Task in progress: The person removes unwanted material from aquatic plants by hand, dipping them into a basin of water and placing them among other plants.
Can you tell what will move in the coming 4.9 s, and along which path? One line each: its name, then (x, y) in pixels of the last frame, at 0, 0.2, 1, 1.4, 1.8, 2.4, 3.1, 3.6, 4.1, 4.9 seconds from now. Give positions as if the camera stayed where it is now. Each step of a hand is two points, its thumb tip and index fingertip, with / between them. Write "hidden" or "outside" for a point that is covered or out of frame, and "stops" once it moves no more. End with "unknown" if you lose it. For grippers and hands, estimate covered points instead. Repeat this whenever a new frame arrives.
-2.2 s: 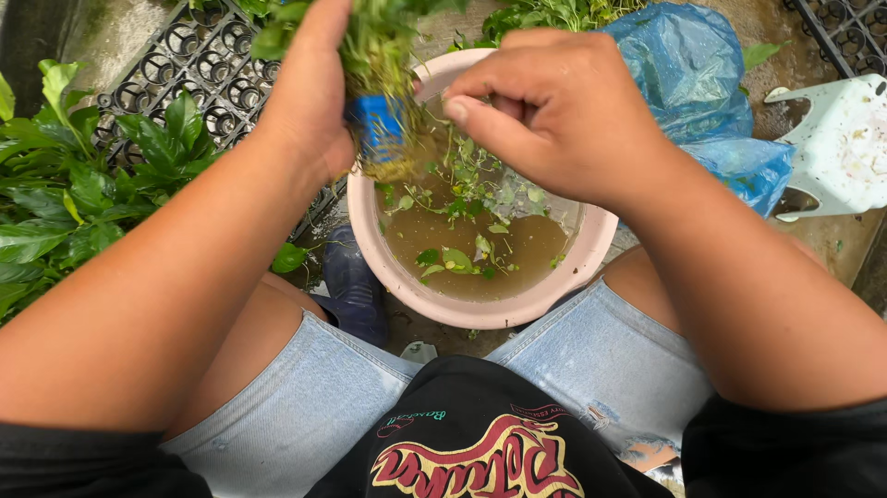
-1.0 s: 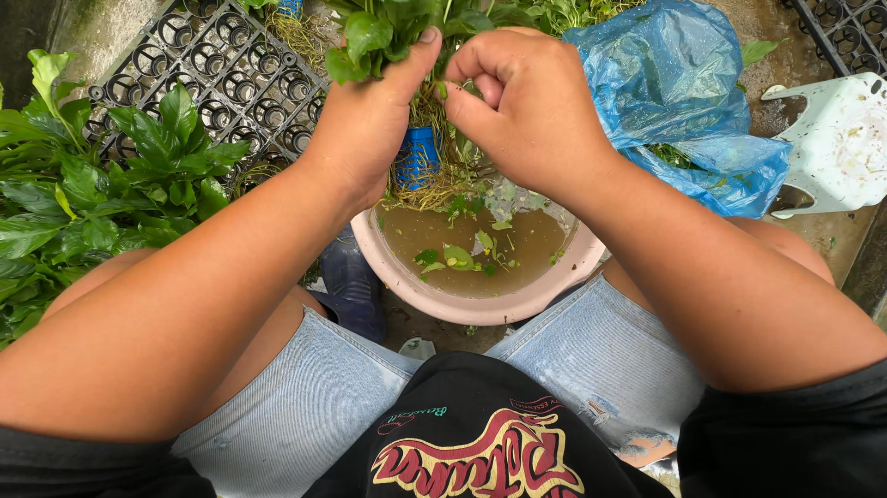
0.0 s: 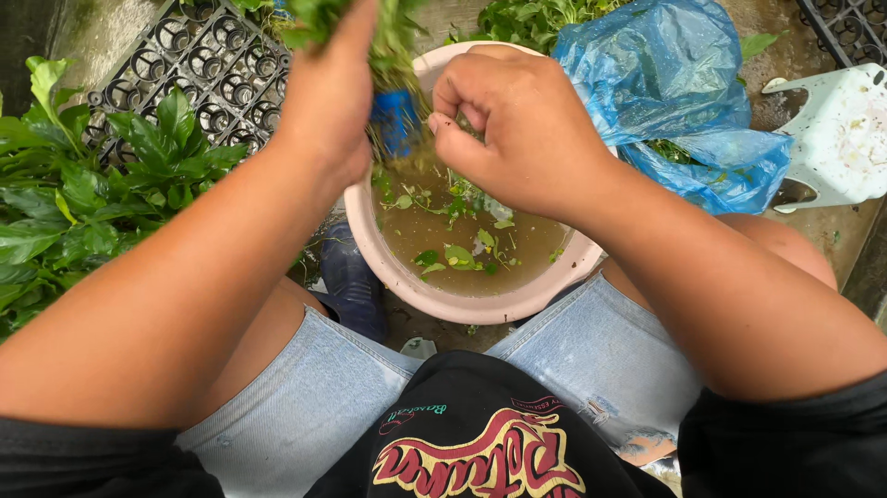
leafy aquatic plant in blue net pot: (388, 69) (367, 68) (410, 97) (407, 103) (386, 73) (393, 71) (390, 55) (396, 77) (373, 55) (364, 55)
left hand: outside/(392, 1) outside (405, 19)/(426, 2) (405, 29)/(414, 14) outside (368, 8)/(370, 13) (390, 1)/outside (418, 15)/(414, 22) outside outside
right hand: (444, 126)/(455, 129) (466, 101)/(430, 71) (426, 89)/(421, 51) (434, 104)/(442, 78) (461, 86)/(454, 62) (431, 128)/(427, 115) (425, 108)/(430, 100) (418, 85)/(427, 71) (467, 27)/(453, 19) (473, 8)/(471, 23)

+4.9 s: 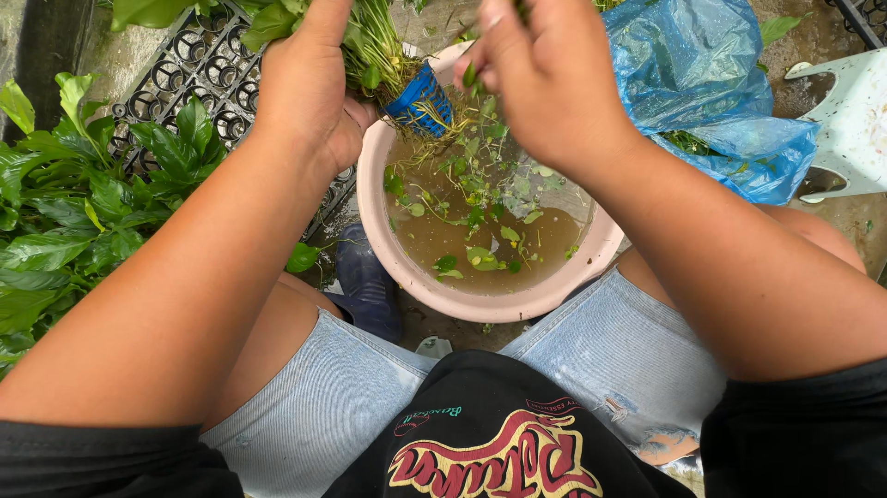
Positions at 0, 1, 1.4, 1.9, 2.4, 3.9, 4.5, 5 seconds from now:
leafy aquatic plant in blue net pot: (377, 58) (365, 50) (448, 30) (406, 74) (412, 75) (418, 87) (414, 86) (408, 79)
left hand: outside outside outside (413, 9)/(451, 31) (405, 1)/(464, 52) (415, 7)/(447, 38) (408, 9)/(419, 7) outside/(464, 34)
right hand: (484, 6)/(483, 22) outside/(549, 20) (437, 62)/(448, 59) (451, 94)/(489, 97) (456, 83)/(456, 92) (461, 93)/(456, 81) (442, 89)/(445, 89) (455, 99)/(451, 84)

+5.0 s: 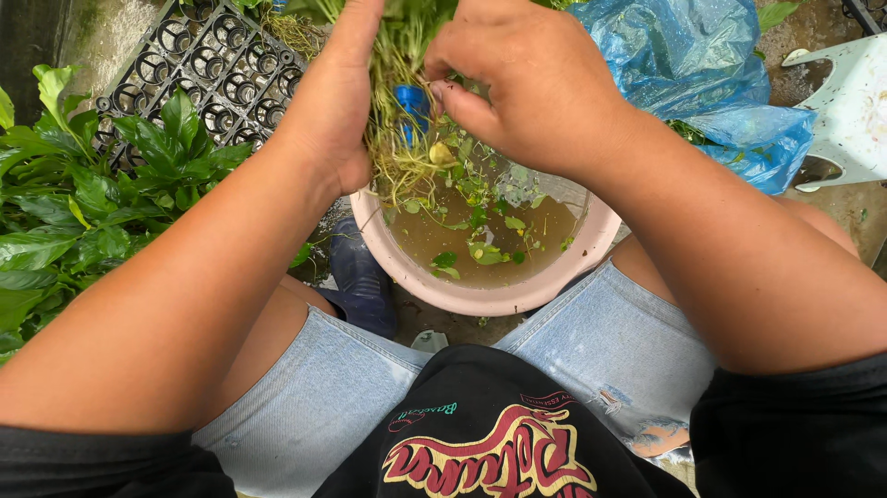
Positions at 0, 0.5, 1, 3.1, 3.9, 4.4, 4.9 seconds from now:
leafy aquatic plant in blue net pot: (398, 72) (389, 48) (370, 35) (405, 76) (388, 65) (424, 96) (387, 64)
left hand: outside/(455, 24) (385, 0)/(420, 18) outside/(384, 25) (405, 13)/(438, 22) outside/(416, 24) (422, 22)/(454, 29) outside/(427, 18)
right hand: (447, 92)/(442, 77) (451, 59)/(438, 17) (464, 61)/(464, 73) (480, 46)/(472, 24) (459, 72)/(462, 84) (446, 73)/(442, 75) (468, 74)/(444, 52)

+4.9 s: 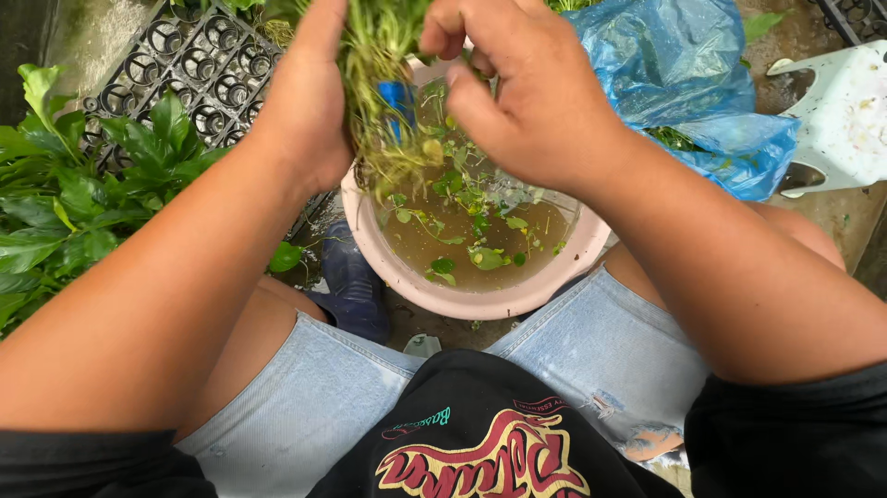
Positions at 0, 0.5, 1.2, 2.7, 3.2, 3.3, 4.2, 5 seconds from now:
leafy aquatic plant in blue net pot: (380, 66) (411, 90) (408, 92) (408, 71) (392, 64) (381, 54) (355, 58) (406, 93)
left hand: outside/(420, 22) (389, 11)/(442, 12) (387, 17)/(433, 39) outside/(443, 27) (361, 4)/(439, 19) (328, 5)/(397, 35) outside/(320, 34) (388, 13)/(437, 41)
right hand: (461, 78)/(437, 56) (443, 74)/(450, 69) (448, 104)/(444, 90) (432, 43)/(448, 50) (420, 43)/(457, 68) (415, 53)/(456, 77) (466, 97)/(460, 65) (427, 97)/(430, 57)

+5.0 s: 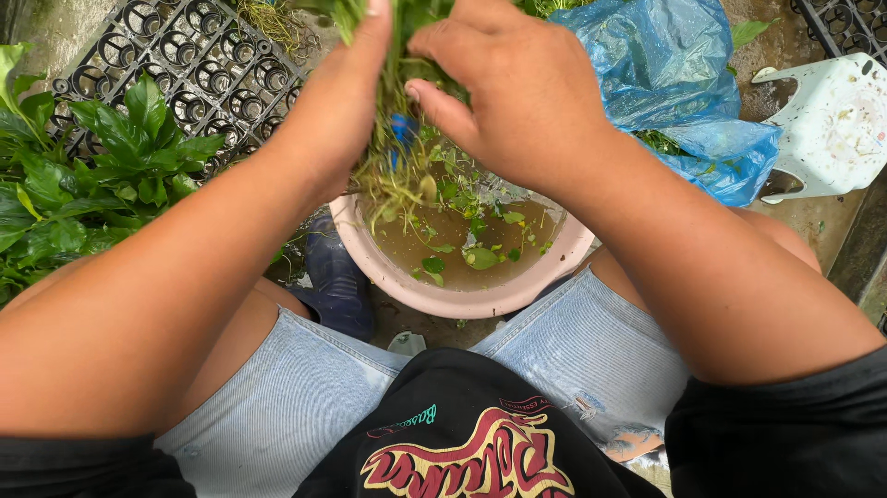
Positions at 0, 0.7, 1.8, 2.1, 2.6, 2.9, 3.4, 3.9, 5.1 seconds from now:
leafy aquatic plant in blue net pot: (395, 86) (396, 69) (375, 62) (374, 59) (389, 76) (387, 77) (392, 78) (378, 64) (384, 63)
left hand: (377, 1)/(428, 34) (388, 5)/(385, 57) outside/(416, 34) outside/(408, 39) outside/(436, 31) outside/(405, 33) outside/(419, 28) outside/(414, 17) outside/(419, 32)
right hand: (417, 91)/(420, 49) (419, 96)/(435, 87) (439, 67)/(442, 39) (451, 52)/(453, 61) (422, 90)/(431, 69) (425, 76)/(426, 80) (423, 61)/(425, 40) (447, 11)/(448, 59) (462, 54)/(464, 48)

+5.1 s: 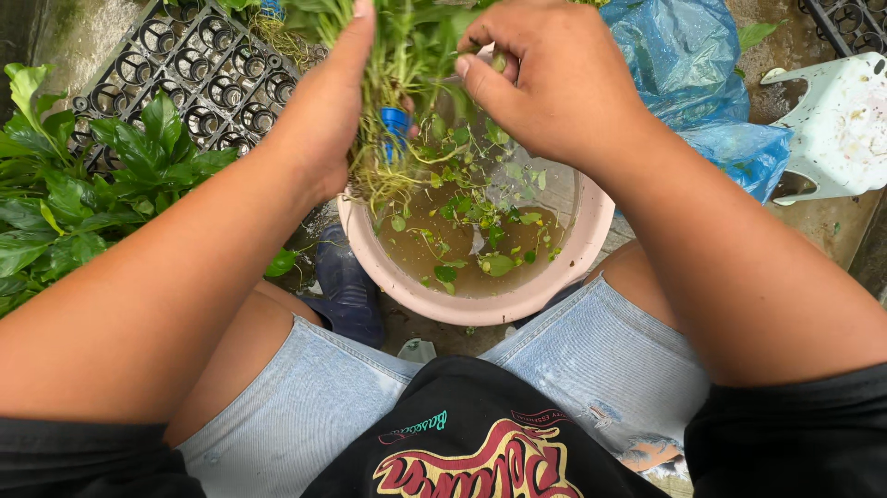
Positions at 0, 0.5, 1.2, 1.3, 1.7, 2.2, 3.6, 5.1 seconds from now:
leafy aquatic plant in blue net pot: (391, 80) (374, 82) (343, 63) (347, 62) (380, 79) (362, 65) (362, 58) (387, 75)
left hand: (364, 2)/(424, 49) (352, 15)/(403, 58) outside/(359, 46) outside/(361, 48) (361, 13)/(419, 58) outside/(385, 52) outside/(383, 44) outside/(455, 25)
right hand: (468, 68)/(469, 63) (479, 63)/(459, 70) (476, 76)/(469, 87) (452, 100)/(496, 125) (448, 88)/(455, 81) (474, 84)/(459, 55) (443, 97)/(453, 70) (461, 64)/(462, 67)

